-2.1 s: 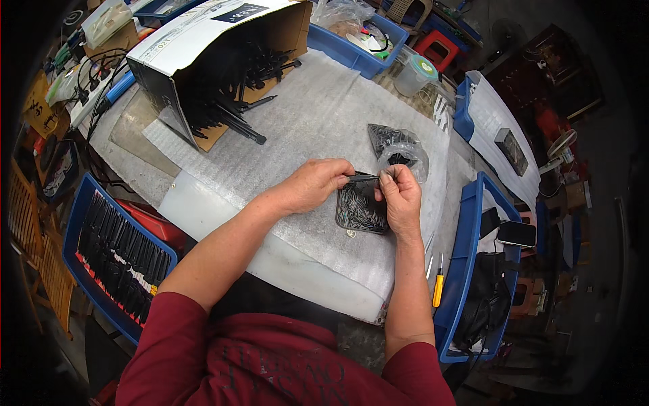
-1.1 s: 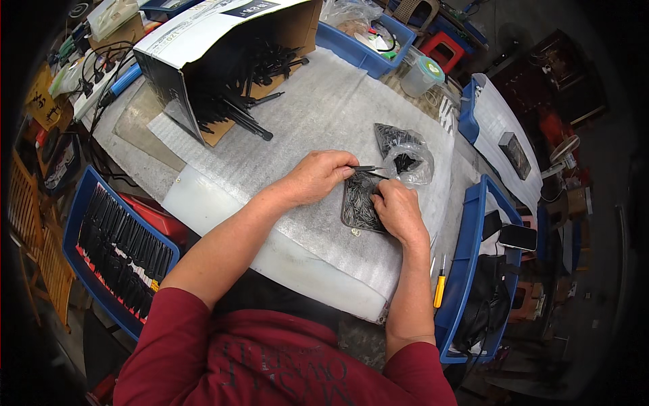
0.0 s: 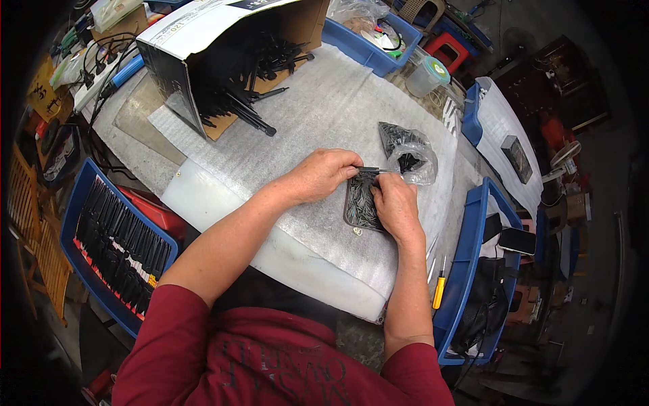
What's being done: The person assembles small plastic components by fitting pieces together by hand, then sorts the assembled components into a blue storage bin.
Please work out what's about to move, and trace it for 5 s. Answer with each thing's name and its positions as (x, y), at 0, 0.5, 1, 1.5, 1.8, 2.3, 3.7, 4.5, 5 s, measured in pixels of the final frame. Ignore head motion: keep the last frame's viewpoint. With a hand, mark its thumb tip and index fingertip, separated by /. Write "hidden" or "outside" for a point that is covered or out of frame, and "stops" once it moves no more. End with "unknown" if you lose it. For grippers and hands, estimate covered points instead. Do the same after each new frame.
black plastic tweezer-like component: (367, 170) (369, 172) (371, 175) stops
left hand: (356, 171)/(359, 167) (355, 172)/(358, 169) (355, 176)/(358, 170) (355, 181)/(359, 176) stops
right hand: (376, 188)/(380, 183) (391, 181)/(394, 180) (395, 180)/(394, 179) (388, 182)/(391, 175) (389, 177)/(390, 170) (387, 180)/(391, 168) (390, 178)/(396, 162) (386, 180)/(386, 186) (386, 178)/(386, 187)

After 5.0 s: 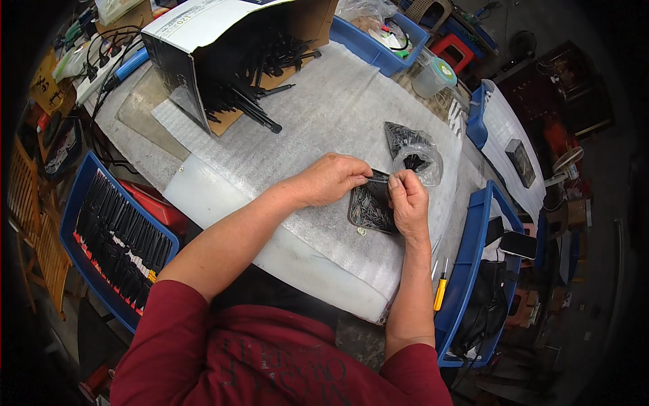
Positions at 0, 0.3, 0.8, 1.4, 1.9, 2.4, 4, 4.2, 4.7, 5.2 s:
black plastic tweezer-like component: (378, 178) (378, 176) (382, 178) (388, 170) (368, 161) hidden hidden hidden hidden hidden
left hand: (365, 181)/(368, 176) (365, 179)/(368, 172) (367, 179)/(371, 170) (377, 177)/(379, 167) (378, 174)/(378, 166) (153, 180)/(157, 172) (190, 191)/(188, 179) (243, 162)/(249, 149) (264, 123)/(273, 122) (255, 122)/(272, 120)
right hand: (392, 177)/(391, 186) (393, 174)/(392, 187) (397, 170)/(396, 182) (408, 164)/(407, 172) (404, 166)/(399, 169) (412, 165)/(406, 164) (404, 177)/(399, 175) (404, 178)/(398, 177) (401, 174)/(394, 173) (400, 172)/(394, 172)

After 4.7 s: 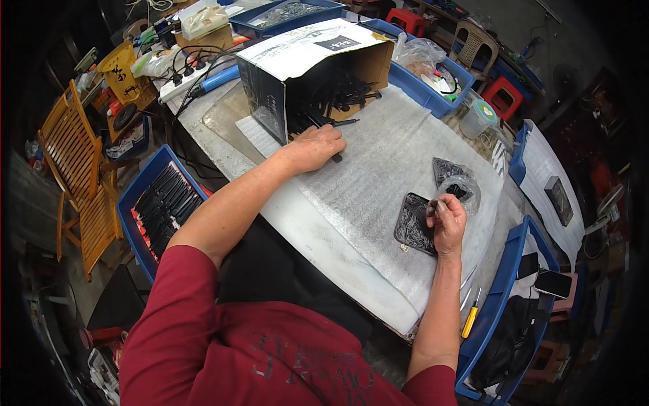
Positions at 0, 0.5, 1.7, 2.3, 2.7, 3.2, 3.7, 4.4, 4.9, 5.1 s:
black plastic tweezer-like component: (333, 152) (330, 154) (403, 171) (408, 172) (411, 173) (419, 189) (425, 203) stops
left hand: (331, 149)/(339, 150) (324, 147)/(338, 147) (410, 164)/(414, 166) (413, 171)/(415, 172) (416, 173)/(419, 176) (420, 190)/(421, 188) (419, 205)/(422, 202) (416, 208)/(420, 203) stops
right hand: (442, 202)/(437, 202) (441, 200)/(437, 200) (442, 202)/(440, 200) (424, 211)/(427, 209) (424, 213)/(426, 211) (442, 205)/(445, 200) (437, 212)/(444, 199) (437, 213)/(444, 201) stops

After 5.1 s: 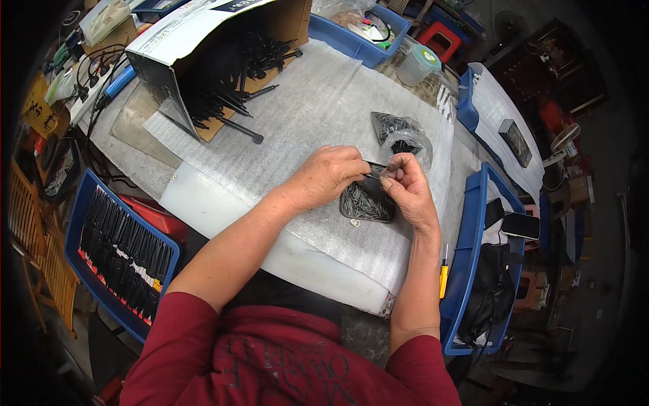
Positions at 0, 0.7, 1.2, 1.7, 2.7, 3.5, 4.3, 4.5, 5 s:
right hand: (384, 179)/(389, 166) (385, 181)/(390, 167) (382, 181)/(387, 169) (392, 166)/(393, 159) (397, 158)/(397, 148) (413, 154)/(411, 153) (388, 161)/(389, 150) (384, 163)/(385, 154) (382, 166)/(384, 159)

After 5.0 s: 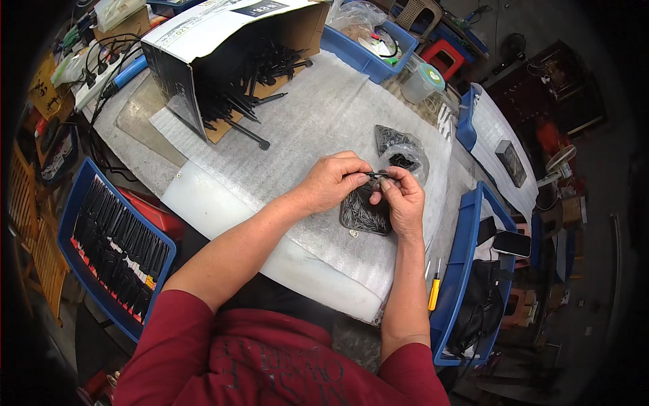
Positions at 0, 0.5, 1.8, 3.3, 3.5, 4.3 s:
right hand: (383, 180)/(385, 173) (397, 173)/(398, 172) (393, 175)/(386, 180) (385, 177)/(382, 179) (380, 184)/(379, 184) (378, 180)/(378, 183)

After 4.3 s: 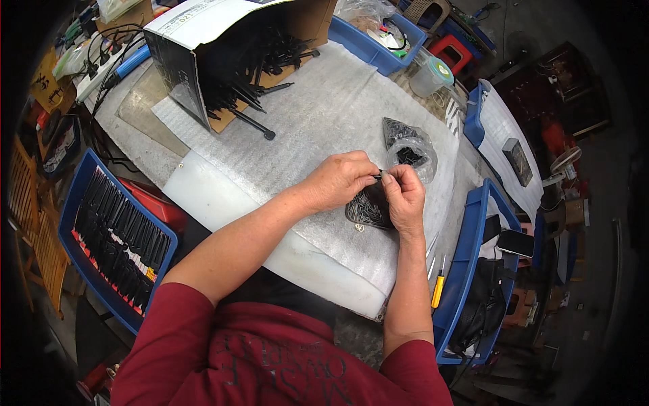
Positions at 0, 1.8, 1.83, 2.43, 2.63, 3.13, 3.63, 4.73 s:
black plastic tweezer-like component: (377, 176) (376, 178) (377, 178) (380, 175) (382, 171) (367, 170) hidden (116, 240)
left hand: (371, 180)/(374, 173) (372, 182)/(372, 178) (372, 183)/(372, 178) (372, 177)/(373, 172) (373, 173)/(375, 168) (348, 182)/(343, 168) (110, 229)/(106, 224) (111, 230)/(113, 235)
right hand: (386, 174)/(386, 177) (384, 176)/(386, 183) (385, 176)/(386, 183) (387, 171)/(387, 180) (391, 166)/(388, 172) (421, 160)/(414, 159) (419, 156)/(413, 158) (416, 158)/(410, 160)

